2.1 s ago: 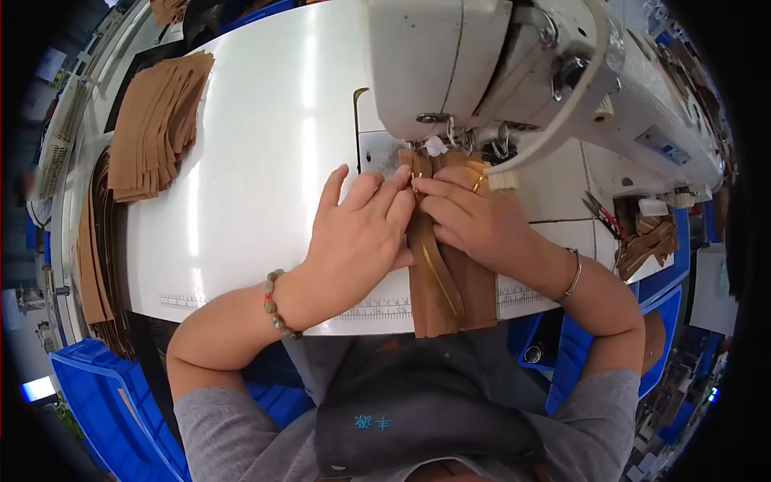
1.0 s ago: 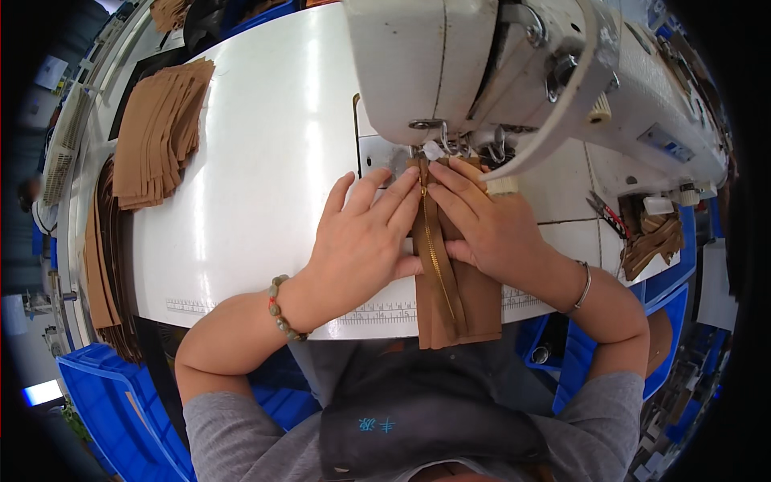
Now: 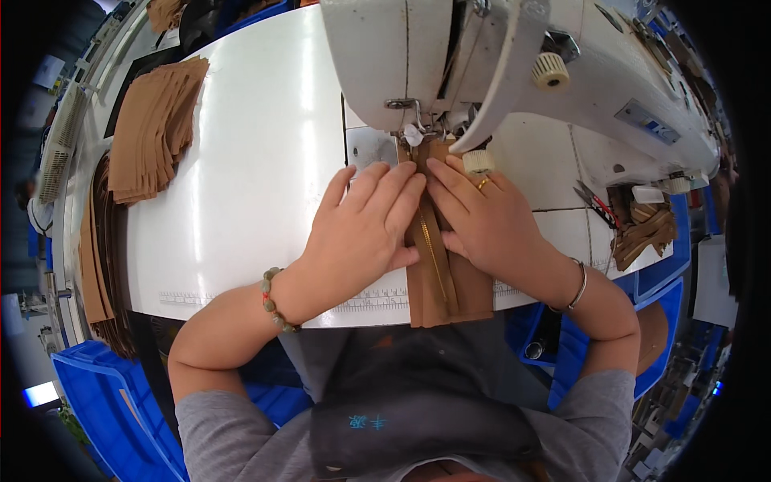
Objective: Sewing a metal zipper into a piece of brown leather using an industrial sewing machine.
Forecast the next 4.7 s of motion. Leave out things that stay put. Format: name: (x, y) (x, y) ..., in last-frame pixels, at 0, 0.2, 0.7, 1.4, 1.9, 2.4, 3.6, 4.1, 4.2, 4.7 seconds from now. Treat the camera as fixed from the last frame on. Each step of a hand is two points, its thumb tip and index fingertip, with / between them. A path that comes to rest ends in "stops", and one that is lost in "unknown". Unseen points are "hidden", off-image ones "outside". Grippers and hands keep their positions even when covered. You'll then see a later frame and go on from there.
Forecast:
gold metal zipper with brown fabric lining: (442, 234) (444, 230) (439, 230) (436, 235) (437, 233) (438, 238) (437, 234) (432, 272) (429, 247) (427, 248)
brown leather panel with zipper slot: hidden hidden hidden hidden hidden (127, 430) (253, 255) (385, 291) (386, 303) (391, 311)
left hand: (402, 250)/(416, 173) (402, 266)/(431, 217) (399, 291)/(421, 256) (415, 312)/(417, 263) (413, 324)/(420, 306) (278, 293)/(268, 265) (227, 332)/(238, 252) (390, 401)/(439, 338) (393, 330)/(423, 262) (399, 218)/(408, 169)
right hand: (441, 239)/(433, 187) (454, 278)/(447, 248) (426, 326)/(420, 315) (417, 232)/(413, 184) (411, 265)/(410, 184) (427, 279)/(417, 186) (417, 270)/(414, 187) (426, 254)/(412, 192) stops

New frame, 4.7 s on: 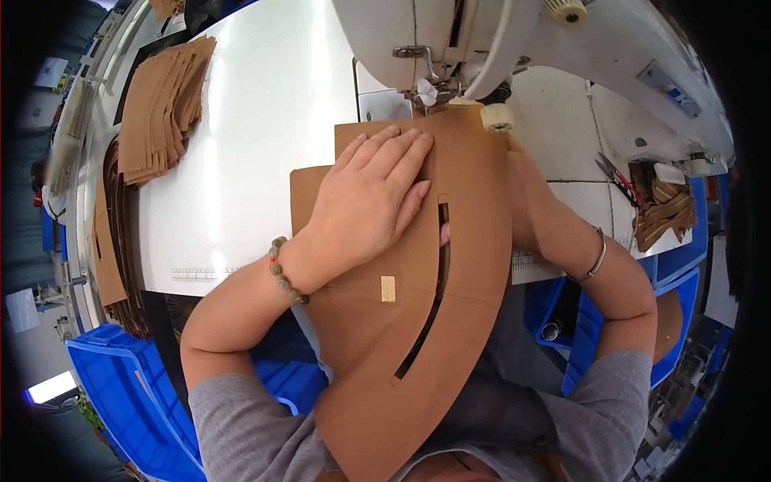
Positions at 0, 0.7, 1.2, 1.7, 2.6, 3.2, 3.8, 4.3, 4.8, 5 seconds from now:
gold metal zipper with brown fabric lining: (445, 217) (442, 208) (440, 202) (435, 197) (434, 201) (434, 203) (423, 204) (428, 203) stops
brown leather panel with zipper slot: (407, 282) (403, 274) (400, 215) (392, 208) (393, 210) (393, 210) (387, 213) (394, 211) stops
left hand: (415, 186)/(424, 134) (407, 170)/(415, 125) (395, 113)/(390, 88) (400, 165)/(402, 114) (404, 175)/(417, 130) (401, 174)/(417, 133) (393, 179)/(410, 135) (404, 165)/(413, 135) (414, 172)/(415, 137) (415, 176)/(415, 136)
right hand: (441, 225)/(433, 160) (444, 213)/(441, 165) (444, 217)/(434, 160) (439, 225)/(429, 160) (452, 200)/(430, 160) (456, 202)/(431, 160) (452, 201)/(430, 156) (454, 204)/(431, 160) (495, 140)/(499, 129) (447, 173)/(453, 131)

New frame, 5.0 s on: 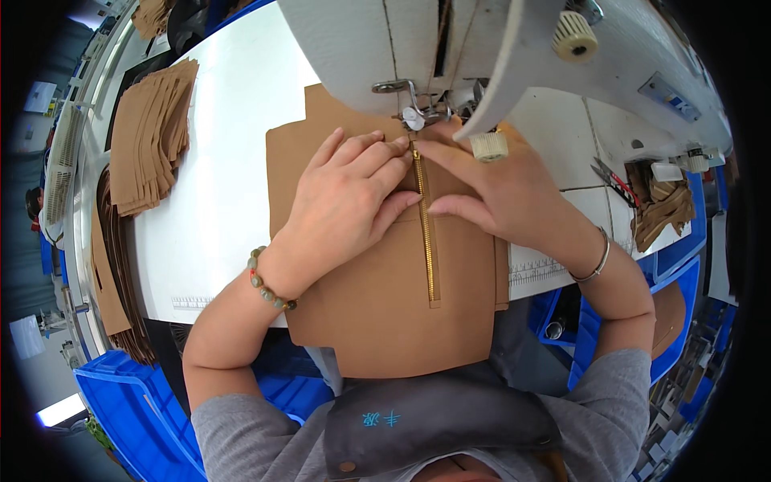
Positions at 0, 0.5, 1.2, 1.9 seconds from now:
right hand: (440, 192)/(445, 148) (427, 206)/(432, 151) (429, 207)/(429, 146) (431, 133)/(444, 134)

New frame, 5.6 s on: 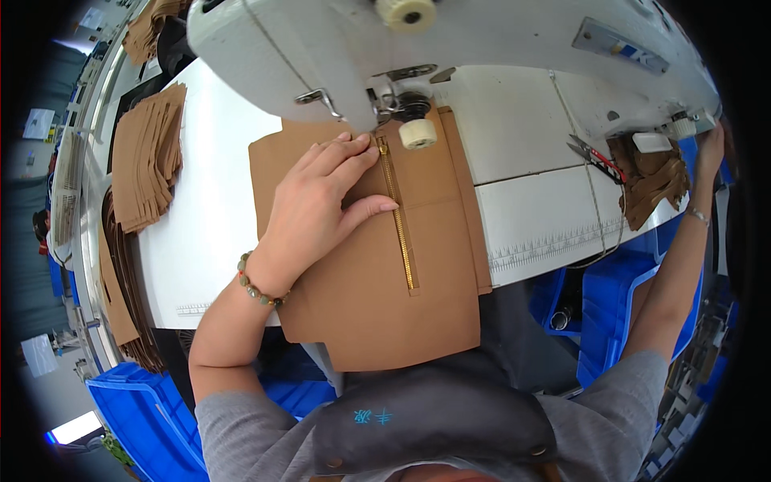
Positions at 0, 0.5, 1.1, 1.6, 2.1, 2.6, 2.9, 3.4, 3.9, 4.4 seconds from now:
gold metal zipper with brown fabric lining: (399, 214) (405, 214) (405, 213) (402, 213) (403, 214) (406, 215) (404, 214) (403, 210) (403, 202) (401, 198)
left hand: (386, 203)/(370, 153) (394, 206)/(374, 150) (394, 206)/(377, 152) (392, 205)/(374, 150) (391, 209)/(375, 155) (392, 216)/(397, 171) (392, 211)/(386, 161) (394, 216)/(380, 160) (391, 202)/(379, 148) (388, 194)/(376, 143)
right hand: (711, 122)/(705, 112) (586, 142)/(577, 127) (441, 154)/(414, 144) (449, 89)/(441, 81) (449, 85)/(445, 83) (410, 165)/(397, 146) (406, 187)/(392, 154) (405, 194)/(402, 157) (404, 185)/(395, 145) (403, 178)/(397, 140)

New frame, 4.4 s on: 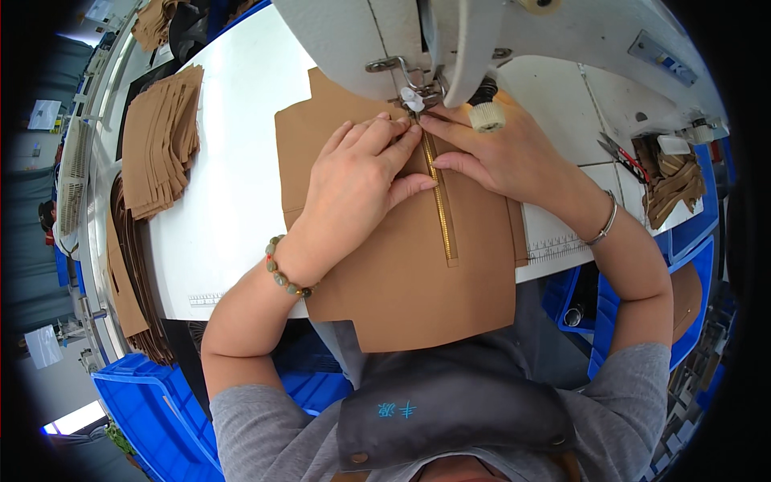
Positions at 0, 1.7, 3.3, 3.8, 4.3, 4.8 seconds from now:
right hand: (440, 166)/(435, 126) (442, 142)/(435, 122) stops

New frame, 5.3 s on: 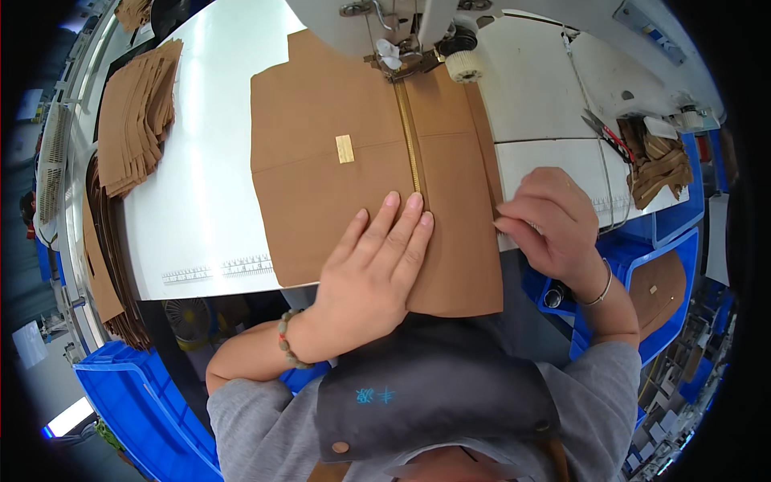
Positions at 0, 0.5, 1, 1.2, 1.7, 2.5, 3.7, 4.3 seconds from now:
left hand: (396, 273)/(426, 211) (373, 207)/(351, 248) (376, 209)/(359, 240) (377, 209)/(360, 239) (378, 212)/(363, 237) (380, 220)/(385, 216) (396, 280)/(423, 239) (445, 315)/(418, 244)
right hand: (496, 223)/(509, 212) (442, 250)/(432, 230) (449, 254)/(439, 234) (450, 253)/(439, 233) (448, 248)/(442, 231) (460, 248)/(449, 232) (471, 273)/(446, 248) (453, 251)/(450, 224)

